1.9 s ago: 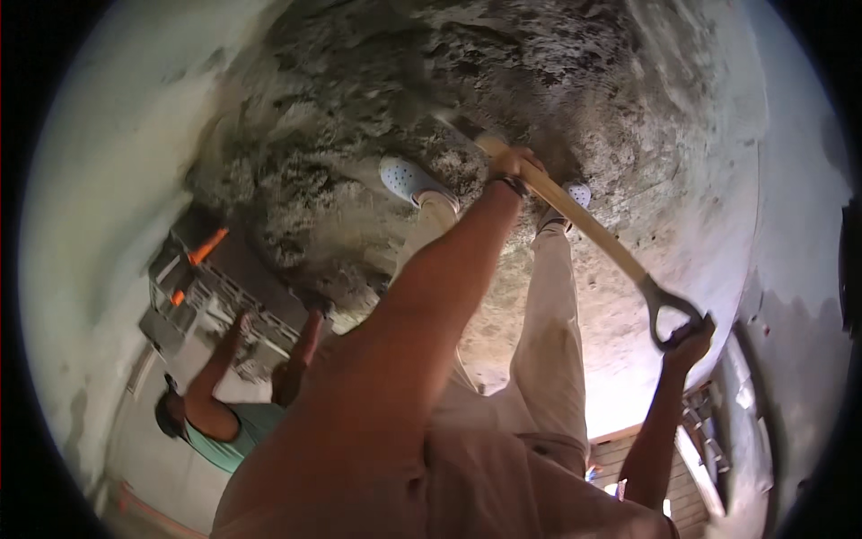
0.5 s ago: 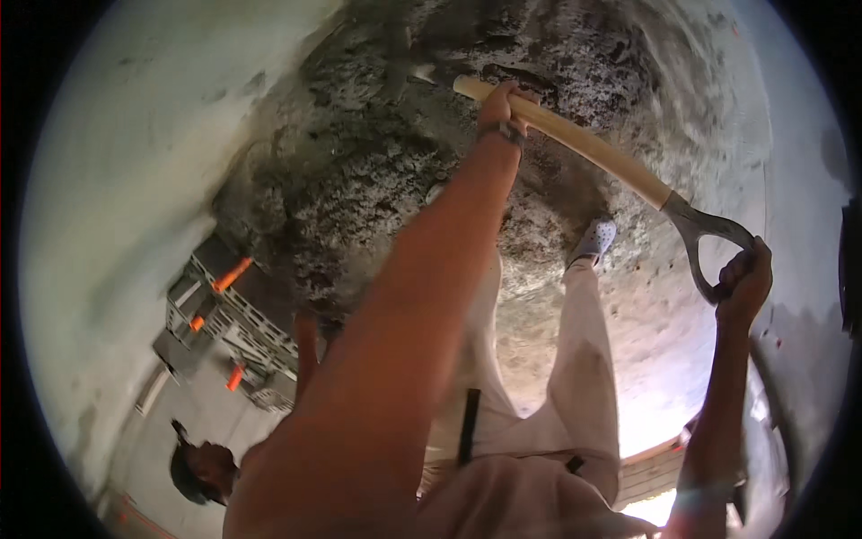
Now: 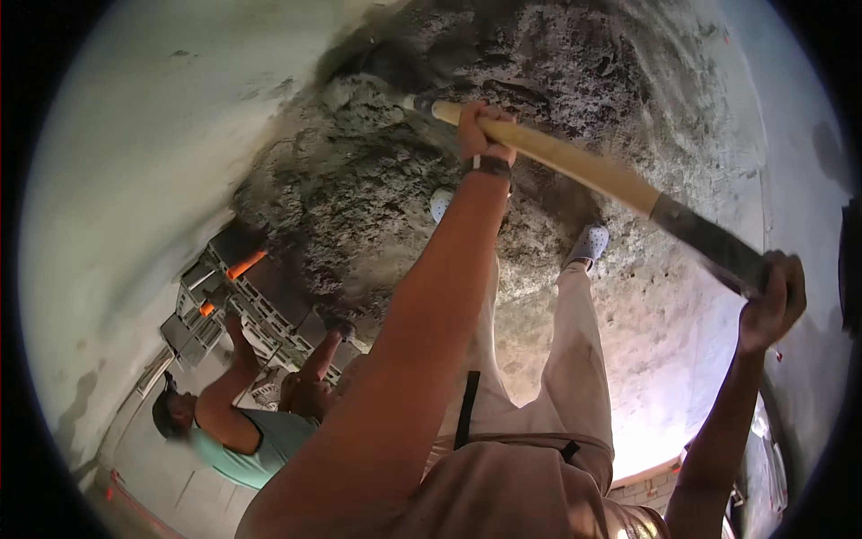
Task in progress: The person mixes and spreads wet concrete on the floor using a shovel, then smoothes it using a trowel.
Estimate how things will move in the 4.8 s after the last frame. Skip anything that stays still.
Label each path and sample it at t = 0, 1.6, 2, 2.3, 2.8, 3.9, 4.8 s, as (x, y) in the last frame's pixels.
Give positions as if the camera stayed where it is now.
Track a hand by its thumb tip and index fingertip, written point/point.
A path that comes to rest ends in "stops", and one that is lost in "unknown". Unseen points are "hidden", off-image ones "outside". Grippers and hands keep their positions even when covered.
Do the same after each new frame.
wooden-shaft shovel with D-grip: (545, 148) (413, 20) (447, 136) (444, 296) (430, 165) (321, 233) (393, 102)
left hand: (480, 96)/(479, 110) (377, 44)/(363, 38) (389, 129)/(384, 129) (407, 201)/(431, 206) (414, 112)/(418, 126) (344, 176)/(343, 178) (397, 66)/(399, 83)

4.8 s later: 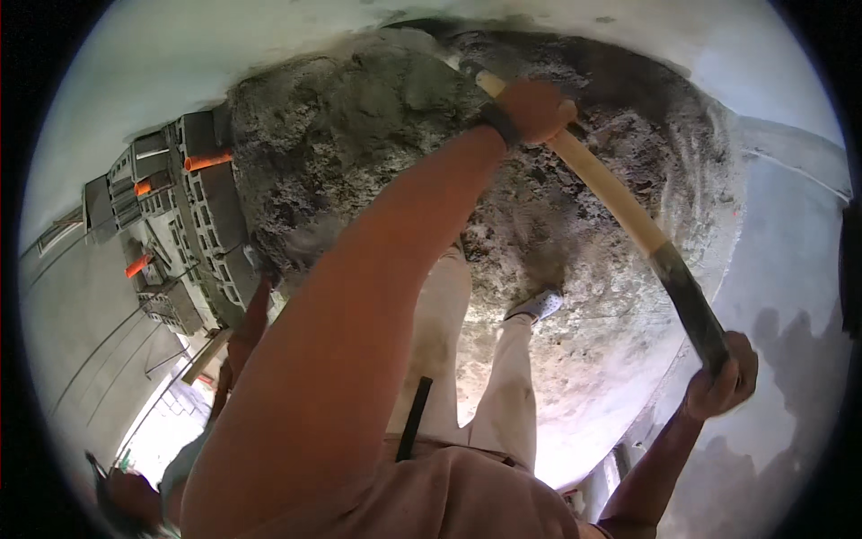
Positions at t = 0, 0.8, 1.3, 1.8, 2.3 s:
wooden-shaft shovel with D-grip: (572, 152) (472, 87) (406, 71) (415, 154) (522, 344)
left hand: (566, 111)/(547, 119) (465, 64)/(465, 57) (403, 55)/(405, 40) (394, 107)/(389, 99) (486, 240)/(486, 258)
right hand: (727, 354)/(719, 345) (731, 219)/(711, 236) (637, 89)/(663, 148) (643, 246)/(669, 288) (672, 495)/(688, 483)

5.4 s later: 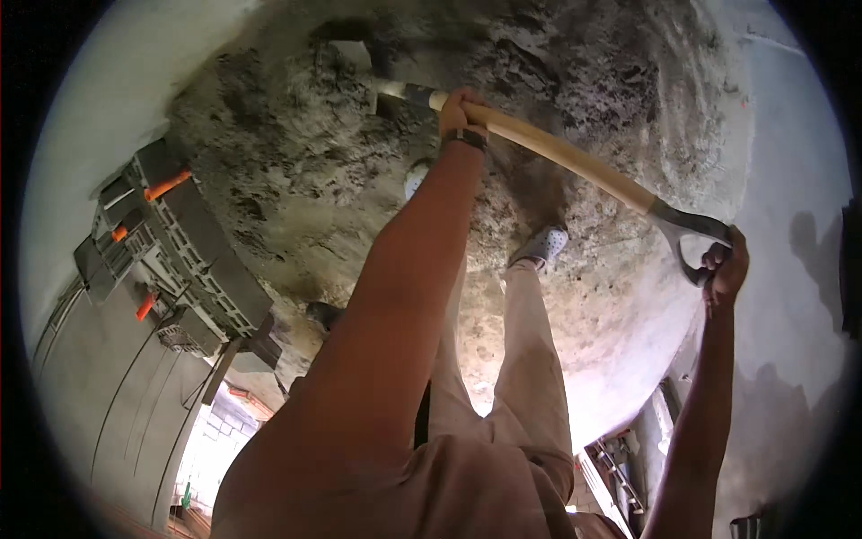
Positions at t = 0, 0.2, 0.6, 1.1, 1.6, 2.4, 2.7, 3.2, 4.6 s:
wooden-shaft shovel with D-grip: (525, 135) (532, 142) (518, 251) (623, 270) (582, 227) (400, 326) (524, 337) (439, 310) (447, 321)
left hand: (466, 83)/(470, 90) (409, 84)/(414, 92) (419, 142)/(428, 136) (566, 194)/(568, 192) (554, 187)/(566, 190) (359, 229)/(365, 243) (524, 293)/(529, 294) (441, 269)/(444, 275) (440, 288)/(446, 289)
right hand: (739, 231)/(730, 240) (810, 328)/(822, 304) (753, 507)/(759, 480) (762, 394)/(758, 393) (738, 351)/(726, 356) (536, 444)/(555, 444) (665, 457)/(655, 456) (579, 400)/(573, 404) (583, 414)/(575, 410)

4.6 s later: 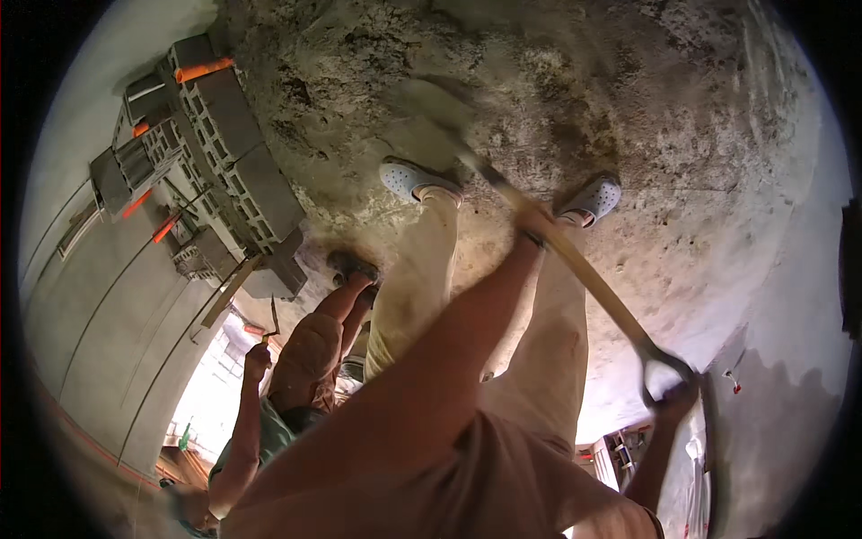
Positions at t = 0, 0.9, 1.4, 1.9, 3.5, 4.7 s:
wooden-shaft shovel with D-grip: (559, 245) (645, 239) (670, 244) (568, 149) (562, 130) outside
left hand: (553, 208)/(558, 212) (592, 161)/(599, 171) (701, 226)/(700, 230) (498, 79)/(497, 92) (492, 72)/(492, 79) outside
right hand: (689, 388)/(682, 382) (735, 406)/(733, 405) (760, 453)/(760, 446) (759, 364)/(752, 369) (715, 337)/(740, 347) unknown

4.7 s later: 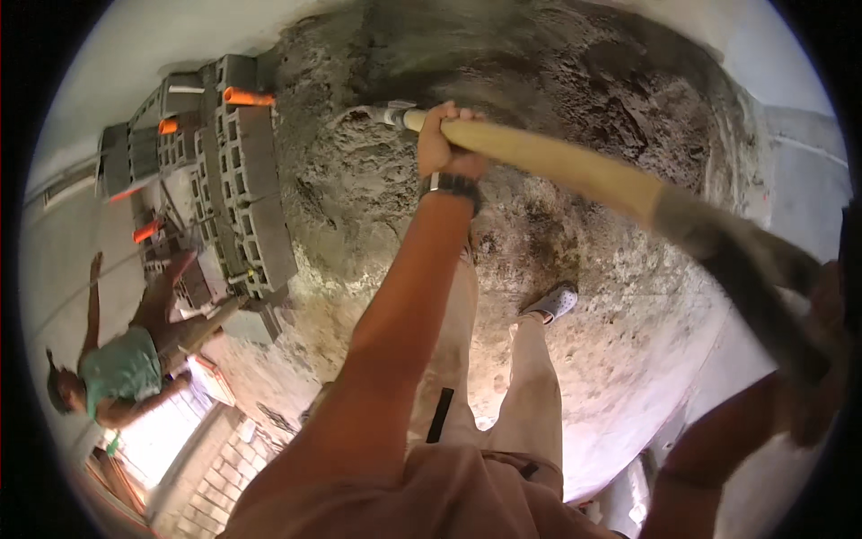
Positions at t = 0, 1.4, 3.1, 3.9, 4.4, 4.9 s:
wooden-shaft shovel with D-grip: (519, 148) (569, 221) (493, 175) (583, 296) (537, 289) (504, 308)
left hand: (438, 99)/(439, 112) (509, 164)/(513, 168) (417, 138)/(427, 140) (552, 251)/(554, 252) (518, 255)/(520, 259) (436, 233)/(441, 243)
right hand: (776, 353)/(791, 315) (695, 295)/(691, 301) (703, 383)/(740, 339) (718, 424)/(709, 426) (655, 375)/(656, 377) (657, 414)/(655, 416)

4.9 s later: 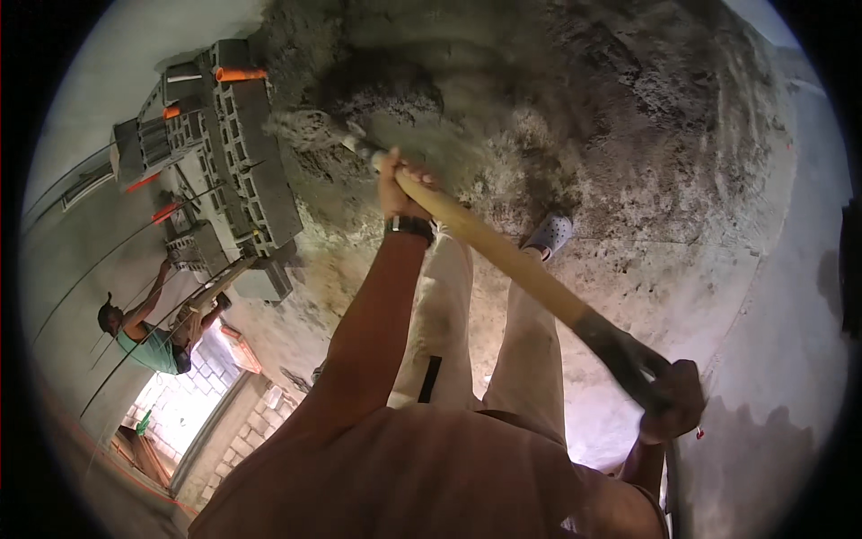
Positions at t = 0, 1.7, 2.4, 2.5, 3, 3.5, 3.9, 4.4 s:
wooden-shaft shovel with D-grip: (458, 218) (76, 279) (84, 267) (106, 278) (201, 211) (237, 281) (223, 300) (252, 390)
left hand: (405, 153)/(410, 162) (192, 379)/(190, 371) (444, 465)/(453, 462) (465, 457)/(474, 453) (556, 451)/(565, 443) (602, 430)/(611, 420) (520, 483)/(532, 476) outside
right hand: (655, 379)/(654, 383) (55, 275)/(50, 224) (68, 281)/(66, 240) (79, 291)/(74, 246) (147, 250)/(144, 224) (131, 292)/(131, 258) (189, 328)/(186, 317) (225, 392)/(219, 390)

